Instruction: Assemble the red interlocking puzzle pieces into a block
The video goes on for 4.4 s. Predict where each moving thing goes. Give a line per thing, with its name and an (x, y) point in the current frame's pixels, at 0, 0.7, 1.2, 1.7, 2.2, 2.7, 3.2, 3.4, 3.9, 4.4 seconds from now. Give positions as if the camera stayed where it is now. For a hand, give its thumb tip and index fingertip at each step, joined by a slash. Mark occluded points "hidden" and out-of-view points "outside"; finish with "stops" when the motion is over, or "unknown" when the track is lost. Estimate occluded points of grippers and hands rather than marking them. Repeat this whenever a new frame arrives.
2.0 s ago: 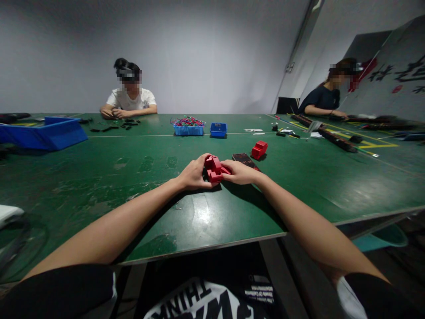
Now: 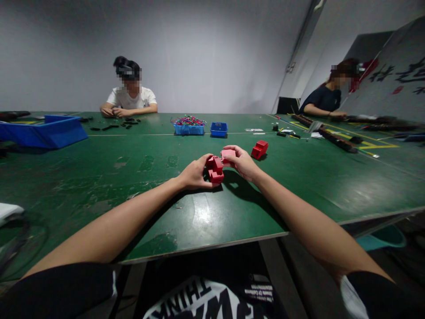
red interlocking puzzle piece: (228, 156) (226, 153) (224, 154) (225, 154) (224, 156) (226, 154) (226, 155) (226, 153) (219, 157) (220, 157)
right hand: (224, 156)/(225, 149) (223, 151)/(225, 147) (226, 147)/(224, 154) (227, 146)/(226, 154) (225, 148)/(224, 156) (230, 145)/(225, 155) (228, 145)/(229, 160) (223, 150)/(224, 157) (218, 159)/(223, 161) (220, 160)/(225, 161)

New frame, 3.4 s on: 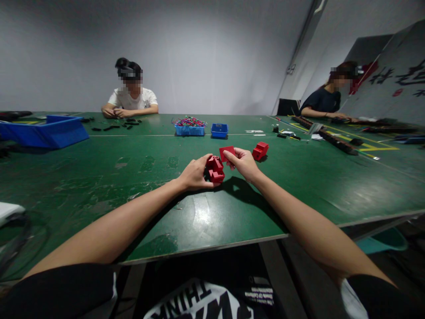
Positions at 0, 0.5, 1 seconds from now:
right hand: (224, 152)/(225, 158) (219, 160)/(224, 162) (221, 161)/(226, 163)

